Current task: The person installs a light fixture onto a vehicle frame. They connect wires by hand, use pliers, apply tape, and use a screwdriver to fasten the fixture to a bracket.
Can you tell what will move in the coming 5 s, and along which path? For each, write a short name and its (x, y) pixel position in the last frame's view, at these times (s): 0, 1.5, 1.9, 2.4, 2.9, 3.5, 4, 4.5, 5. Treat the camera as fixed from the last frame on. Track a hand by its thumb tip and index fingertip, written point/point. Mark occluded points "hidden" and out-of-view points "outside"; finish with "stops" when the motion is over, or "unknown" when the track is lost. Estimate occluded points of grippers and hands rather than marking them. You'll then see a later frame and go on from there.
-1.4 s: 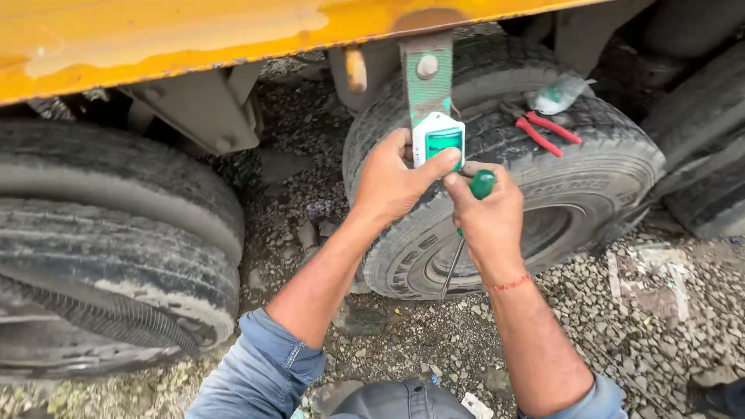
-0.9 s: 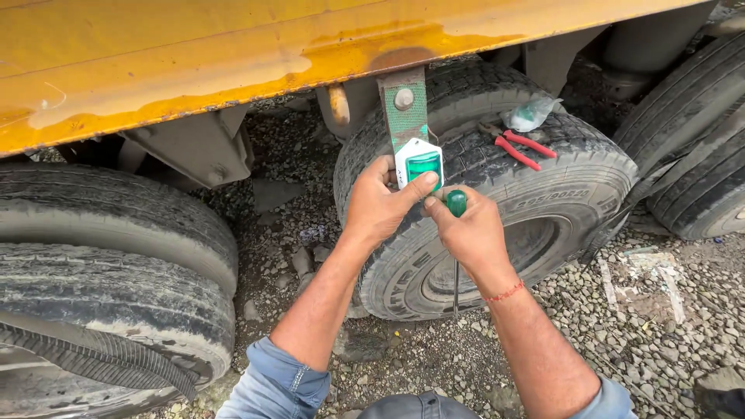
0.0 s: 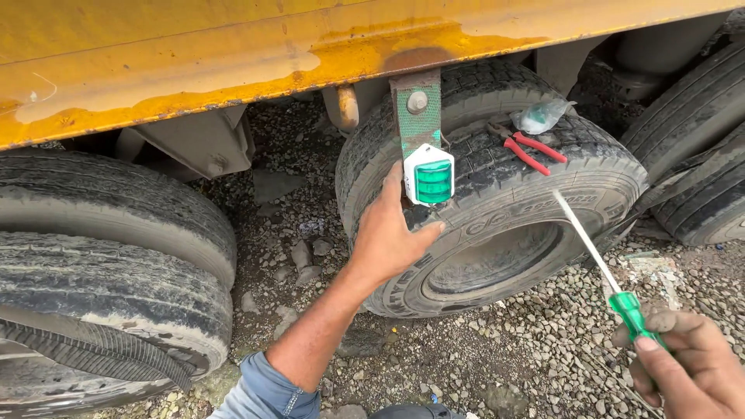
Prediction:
green-handled screwdriver: (612, 286) (515, 290) (512, 283) (514, 275) (513, 277) (510, 280) (504, 278) (509, 264) (506, 271)
left hand: (439, 225)/(396, 159) (445, 213)/(399, 163) (434, 208)/(397, 164) (439, 207)/(398, 161) (438, 206)/(396, 166) (435, 205)/(396, 164) (425, 202)/(393, 167) stops
right hand: (649, 348)/(652, 323) (546, 337)/(529, 307) (538, 330)/(525, 302) (539, 318)/(539, 280) (540, 321)/(541, 282) (528, 313)/(531, 284) (521, 308)/(544, 281) (526, 293)/(547, 291) (523, 294)/(538, 278)

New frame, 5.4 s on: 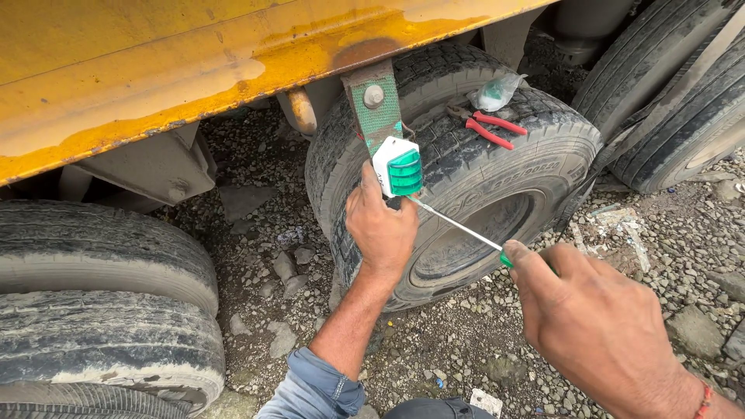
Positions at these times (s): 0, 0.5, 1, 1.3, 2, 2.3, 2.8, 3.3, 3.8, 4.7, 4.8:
green-handled screwdriver: (497, 248) (489, 256) (490, 251) (489, 250) (489, 241) (489, 234) (492, 234) (490, 230) (483, 242) (486, 253) (485, 249)
right hand: (520, 283)/(519, 253) (506, 289)/(510, 249) (507, 277)/(522, 254) (514, 275)/(523, 258) (506, 268)/(523, 242) (504, 246)/(535, 261) (507, 261)/(520, 237) (506, 254)/(535, 253) (498, 261)/(531, 264) (501, 274)/(505, 239) (503, 263)/(511, 257)

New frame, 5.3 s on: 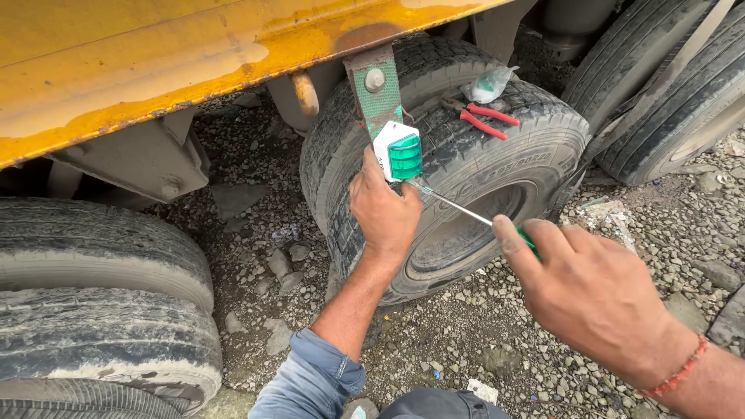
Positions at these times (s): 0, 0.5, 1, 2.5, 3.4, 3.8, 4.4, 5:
right hand: (525, 264)/(505, 217) (516, 259)/(522, 227) (523, 247)/(524, 223) (509, 255)/(507, 235) (525, 255)/(526, 228) (512, 252)/(508, 238) (506, 244)/(495, 244) (517, 268)/(504, 221)

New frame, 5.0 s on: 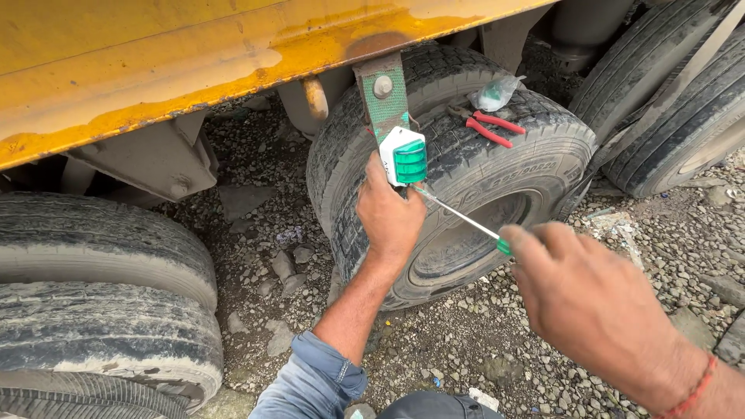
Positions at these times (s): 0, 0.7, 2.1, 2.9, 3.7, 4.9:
green-handled screwdriver: (494, 235) (491, 232) (496, 232) (504, 231) (497, 222) (500, 219)
left hand: (413, 183)/(378, 149) (417, 183)/(381, 148) (418, 176)/(401, 169) (434, 163)/(411, 167) (436, 167)/(410, 167) (431, 163)/(405, 167)
right hand: (522, 273)/(510, 227) (536, 279)/(516, 230) (533, 277)/(520, 231) (547, 286)/(520, 225) (533, 248)/(521, 229) (518, 224)/(525, 238)

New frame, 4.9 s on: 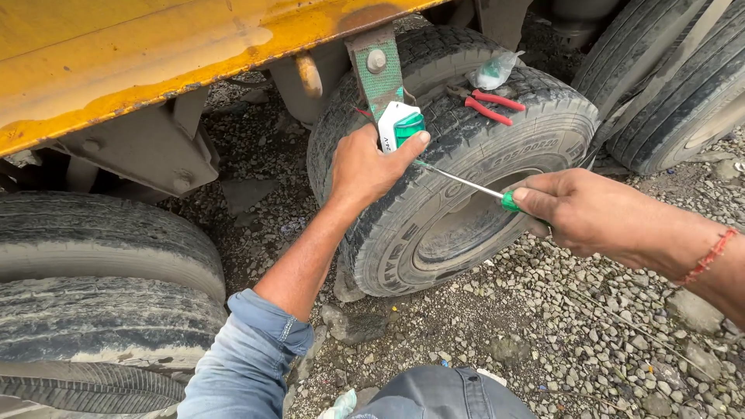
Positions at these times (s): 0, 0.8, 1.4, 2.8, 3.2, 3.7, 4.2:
green-handled screwdriver: (496, 194) (496, 182) (491, 180) (497, 192) (504, 181) (504, 190) (498, 182)
right hand: (514, 198)/(522, 213) (531, 208)/(514, 175) (528, 214)/(508, 173) (520, 200)/(529, 202) (537, 201)/(519, 165) (523, 210)/(544, 193) (543, 215)/(512, 172)

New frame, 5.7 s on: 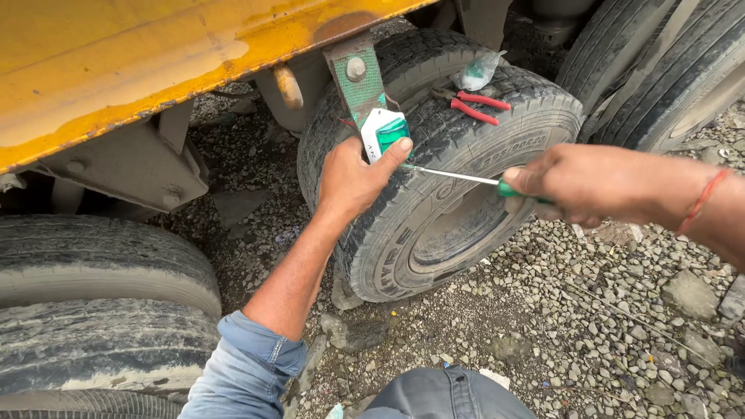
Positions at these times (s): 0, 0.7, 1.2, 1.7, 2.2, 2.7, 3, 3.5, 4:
green-handled screwdriver: (491, 182) (485, 195) (536, 159) (481, 153) (475, 165) (473, 159) (465, 164) (468, 168) (454, 157)
left hand: (409, 147)/(388, 155) (408, 144)/(390, 152) (394, 145)/(346, 132) (399, 143)/(359, 127) (396, 146)/(364, 126) (398, 145)/(369, 125) (400, 143)/(370, 124) (402, 146)/(372, 123) (397, 140)/(368, 120)
right hand: (501, 188)/(518, 209) (495, 192)/(517, 216) (564, 188)/(573, 160) (512, 171)/(509, 145) (512, 186)/(513, 172) (503, 174)/(506, 154) (495, 203)/(499, 166) (509, 200)/(501, 159) (491, 198)/(472, 149)

